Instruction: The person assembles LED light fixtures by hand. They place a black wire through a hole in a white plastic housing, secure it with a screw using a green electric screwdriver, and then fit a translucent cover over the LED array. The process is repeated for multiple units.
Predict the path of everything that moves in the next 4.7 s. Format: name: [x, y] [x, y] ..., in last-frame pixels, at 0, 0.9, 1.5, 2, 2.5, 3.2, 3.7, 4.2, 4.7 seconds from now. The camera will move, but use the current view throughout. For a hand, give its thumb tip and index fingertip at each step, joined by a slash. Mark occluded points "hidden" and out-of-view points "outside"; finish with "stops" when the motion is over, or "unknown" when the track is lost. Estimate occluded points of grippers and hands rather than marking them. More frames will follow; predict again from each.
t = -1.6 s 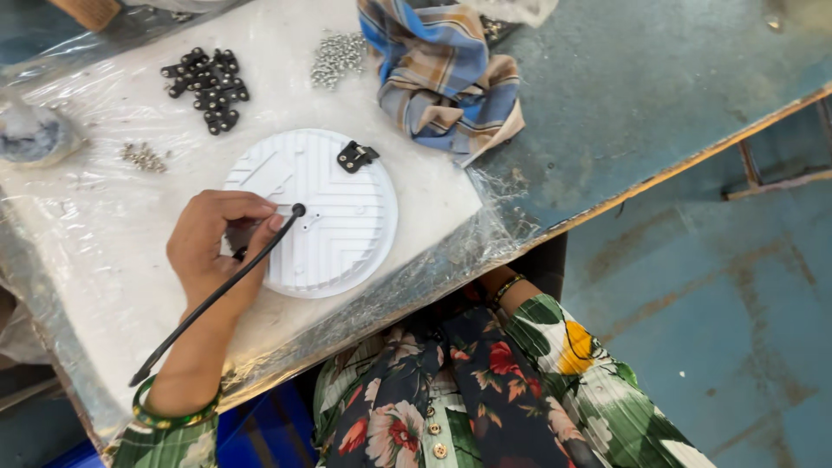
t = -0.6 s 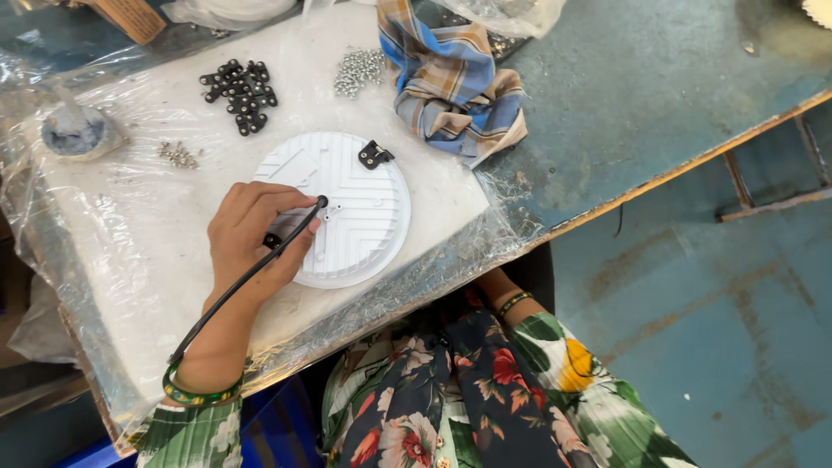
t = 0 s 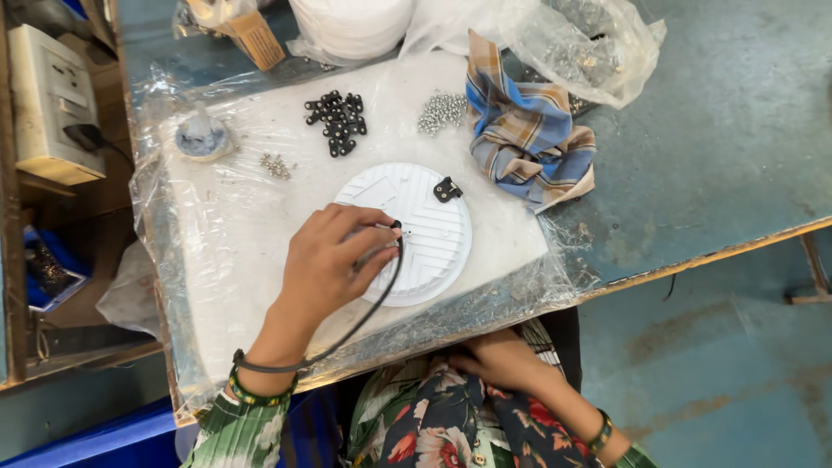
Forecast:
black wire: [358, 325] [473, 333] [462, 293] [449, 268] [470, 311] [471, 321] [475, 326] [480, 329] [486, 331]
small black cable clamp: hidden hidden hidden hidden hidden [385, 193] [409, 225] stops
left hand: [393, 251]/[391, 238] [377, 271]/[377, 235] [426, 219]/[408, 195] [426, 212]/[411, 188] [356, 142]/[332, 136] [374, 202]/[369, 191] [406, 241]/[400, 231] [408, 233]/[404, 227] [405, 234]/[402, 227]
right hand: [454, 362]/[450, 340] [467, 323]/[458, 316] [462, 298]/[450, 277] [434, 257]/[424, 231] [443, 258]/[437, 240] [440, 266]/[435, 248] [438, 270]/[433, 252] stops

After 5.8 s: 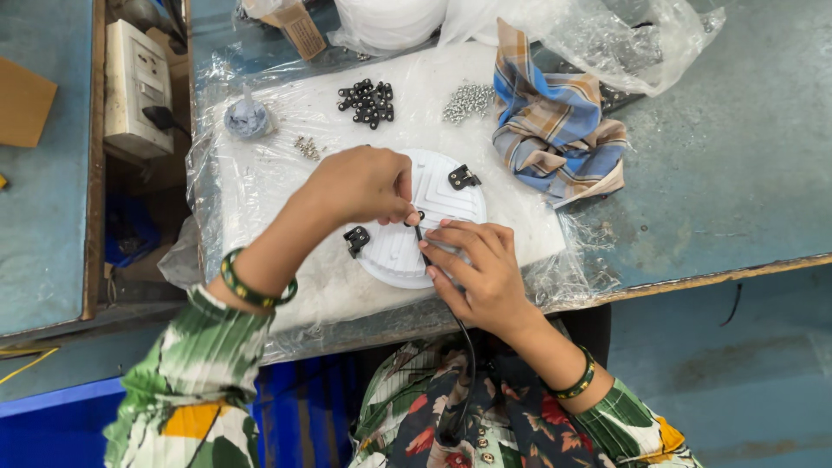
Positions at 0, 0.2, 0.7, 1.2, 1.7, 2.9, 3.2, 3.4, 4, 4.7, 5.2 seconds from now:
black wire: [463, 328] [458, 330] [429, 280] stops
green electric screwdriver: hidden hidden outside outside [529, 28] [515, 73] [519, 60] [527, 55] [523, 61] [468, 72] [456, 71]
small black cable clamp: [417, 217] [416, 217] [421, 190] [422, 203] [428, 204] stops
left hand: [412, 221]/[396, 210] [410, 224]/[392, 207] [414, 201]/[409, 194] [411, 214]/[401, 207] [414, 213]/[407, 206] [417, 210]/[411, 204] [419, 212]/[412, 208] [423, 218]/[414, 199] [425, 220]/[418, 198] [428, 247]/[395, 171] [429, 247]/[396, 173]
right hand: [433, 269]/[425, 248] [432, 271]/[425, 250] outside outside [608, 69]/[454, 92] [534, 141]/[461, 86] [608, 114]/[468, 92] [625, 114]/[473, 97] [643, 97]/[472, 100] [404, 142]/[414, 106] [387, 145]/[400, 116]

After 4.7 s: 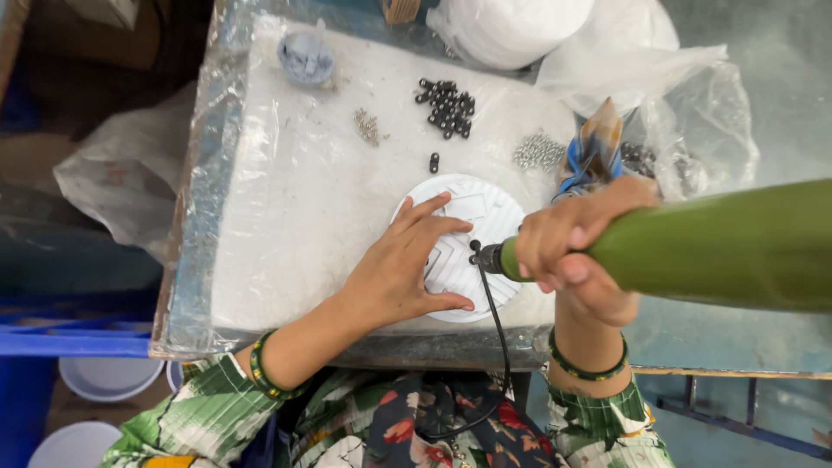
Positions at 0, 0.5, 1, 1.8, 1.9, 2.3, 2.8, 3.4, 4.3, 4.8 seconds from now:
green electric screwdriver: [689, 247] [676, 238] [749, 252] [733, 242] [735, 240] [725, 232] [705, 226] [686, 216] [718, 230] [719, 222]
left hand: [470, 311]/[466, 226] [469, 309]/[463, 226] [463, 309]/[465, 250] [462, 308]/[469, 260] [463, 307]/[466, 259] [463, 304]/[464, 258] [465, 303]/[459, 263] [461, 303]/[457, 264] [456, 277]/[450, 269] [459, 278]/[454, 268]
right hand: [573, 260]/[592, 228] [550, 252]/[569, 227] [600, 249]/[623, 225] [603, 246]/[620, 219] [632, 263]/[622, 221] [772, 310]/[615, 236] [761, 292]/[602, 226] [704, 296]/[575, 224] [739, 303]/[600, 229] [733, 300]/[596, 223]

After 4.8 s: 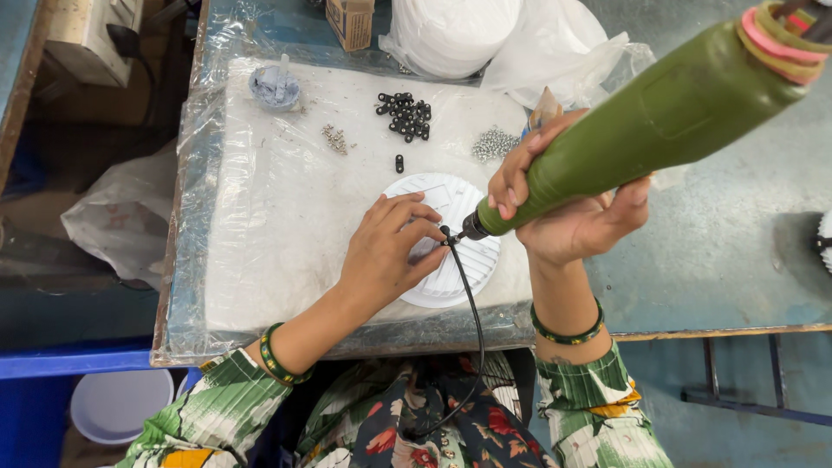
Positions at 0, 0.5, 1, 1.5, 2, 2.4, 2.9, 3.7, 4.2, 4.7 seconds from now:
green electric screwdriver: [637, 130] [634, 149] [705, 151] [712, 157] [682, 171] [687, 193] [676, 204] [667, 195] [673, 191] [650, 124]
small black cable clamp: [450, 241] [452, 240] [451, 235] [266, 135] [301, 85] [331, 44] stops
small black cable clamp: [399, 164] [399, 164] [399, 164] [399, 164] [399, 164] [399, 164] [413, 170] [449, 244] stops
left hand: [442, 250]/[435, 240] [443, 250]/[437, 240] [440, 243]/[432, 234] [268, 147]/[254, 138] [327, 46]/[308, 21] [398, 146]/[391, 134] [413, 181]/[407, 170] [441, 245]/[442, 237] [444, 250]/[443, 245] [444, 249]/[448, 228]
right hand: [661, 193]/[542, 159] [661, 209]/[548, 166] [756, 217]/[595, 170] [738, 230]/[604, 188] [725, 238]/[595, 194] [742, 255]/[595, 213] [718, 261]/[584, 219] [709, 260]/[576, 217] [710, 250]/[576, 206] [678, 184]/[544, 159]

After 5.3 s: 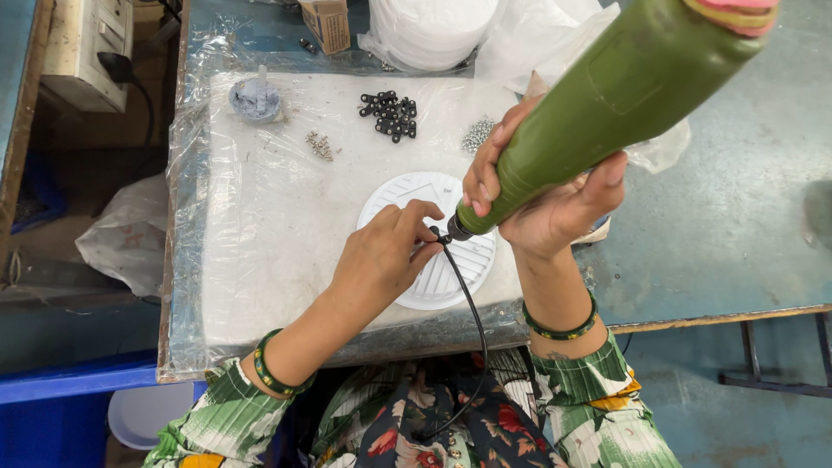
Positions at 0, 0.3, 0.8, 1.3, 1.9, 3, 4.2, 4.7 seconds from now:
green electric screwdriver: [601, 107] [593, 113] [584, 107] [604, 106] [606, 123] [618, 140] [598, 162] [585, 112]
small black cable clamp: [443, 239] [444, 240] [440, 243] [439, 241] [440, 239] [435, 241] [424, 251] [424, 251]
left hand: [438, 247]/[436, 215] [439, 248]/[436, 215] [436, 251]/[429, 217] [432, 262]/[437, 234] [434, 262]/[441, 235] [440, 302]/[430, 226] [438, 303]/[433, 225] [430, 306]/[422, 238]
right hand: [639, 169]/[509, 150] [621, 177]/[497, 158] [626, 172]/[498, 153] [652, 169]/[511, 153] [636, 188]/[539, 141] [510, 175]/[531, 154] [511, 169]/[533, 150] [474, 159]/[494, 134]

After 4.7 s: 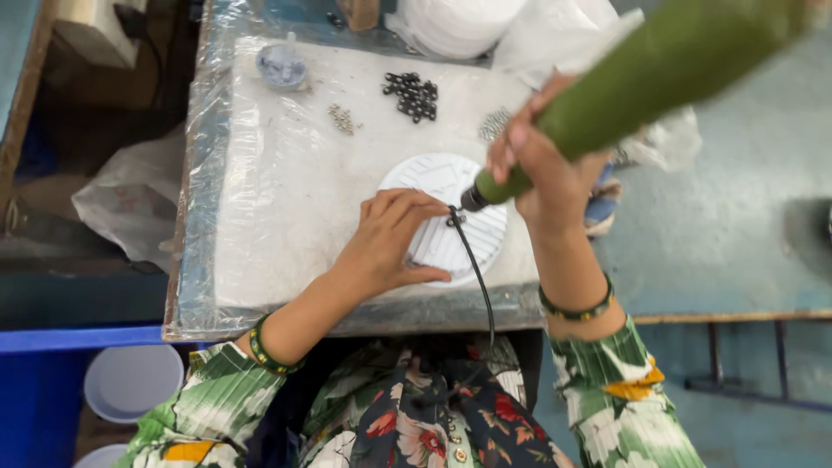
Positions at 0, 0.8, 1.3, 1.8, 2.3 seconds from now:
left hand: [444, 279]/[443, 212] [421, 290]/[419, 231] [416, 289]/[414, 230] [409, 290]/[407, 232] [408, 298]/[411, 237]
right hand: [517, 128]/[538, 106] [458, 361]/[458, 358] [442, 310]/[445, 279] [444, 296]/[451, 264] [442, 310]/[454, 281]

